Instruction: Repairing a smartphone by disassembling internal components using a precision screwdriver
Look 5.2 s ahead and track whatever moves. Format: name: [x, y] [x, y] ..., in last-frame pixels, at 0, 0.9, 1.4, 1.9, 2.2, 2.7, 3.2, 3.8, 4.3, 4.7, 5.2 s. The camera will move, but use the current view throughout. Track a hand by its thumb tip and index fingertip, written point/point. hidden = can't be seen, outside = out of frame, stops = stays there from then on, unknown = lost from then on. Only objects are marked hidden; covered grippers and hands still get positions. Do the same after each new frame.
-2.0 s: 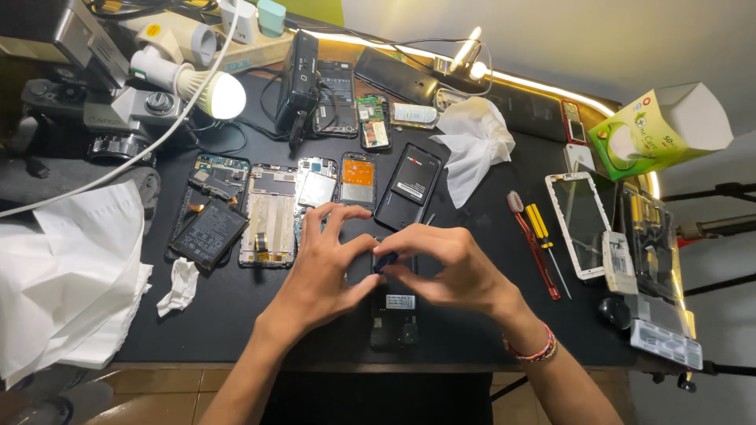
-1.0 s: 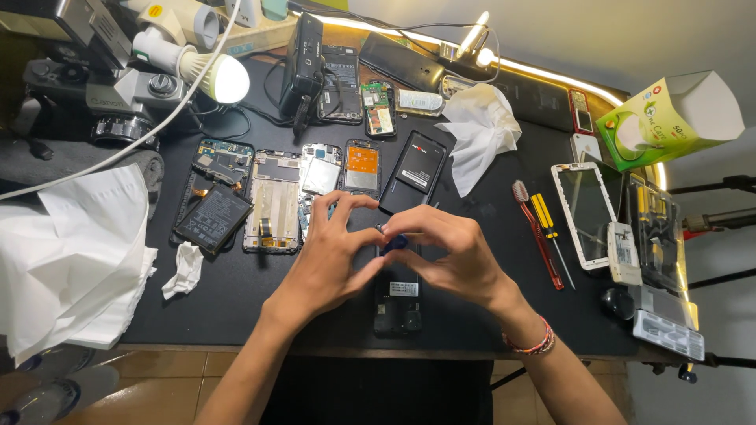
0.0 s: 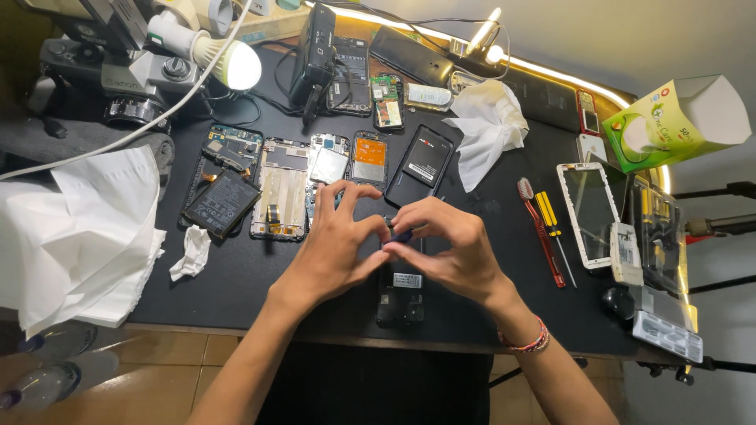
blue precision screwdriver: [400, 236] [428, 219] [473, 207] [471, 199] [489, 204] [488, 201] [489, 204] [487, 204] [466, 204] [454, 219] [412, 251]
left hand: [384, 252]/[377, 242] [389, 246]/[393, 230] [424, 212]/[422, 209] [418, 203]/[421, 197] [436, 213]/[437, 208] [438, 211]/[437, 208] [436, 205]/[438, 200] [439, 216]/[441, 208] [419, 200]/[422, 197] [395, 204]/[404, 204] [351, 232]/[368, 230]
right hand: [389, 244]/[394, 231] [428, 225]/[443, 206] [485, 202]/[504, 196] [488, 191]/[502, 191] [503, 191]/[516, 192] [495, 190]/[512, 192] [498, 193]/[512, 194] [497, 194]/[511, 196] [478, 201]/[495, 200] [466, 212]/[484, 206] [407, 249]/[422, 235]

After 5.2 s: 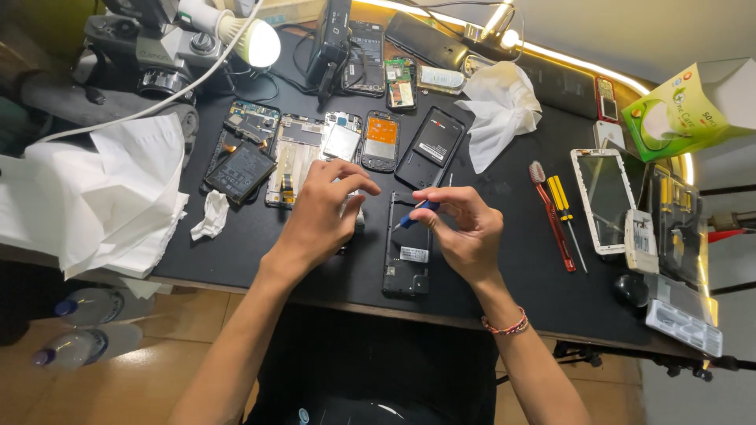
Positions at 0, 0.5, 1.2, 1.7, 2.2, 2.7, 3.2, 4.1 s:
blue precision screwdriver: [416, 214] [401, 234] [386, 253] [390, 248] [396, 246] [403, 246] [402, 244] [400, 239]
left hand: [359, 199]/[376, 196] [370, 228]/[382, 226] [362, 225]/[374, 225] [390, 256]/[383, 250] [393, 259]/[381, 252] [400, 257]/[388, 247] [394, 254]/[393, 245] [405, 255]/[386, 240]
right hand: [411, 212]/[427, 198] [391, 236]/[404, 223] [375, 250]/[381, 244] [374, 252]/[374, 246] [384, 253]/[397, 245] [395, 256]/[403, 242] [418, 238]/[383, 251] [395, 246]/[391, 234]

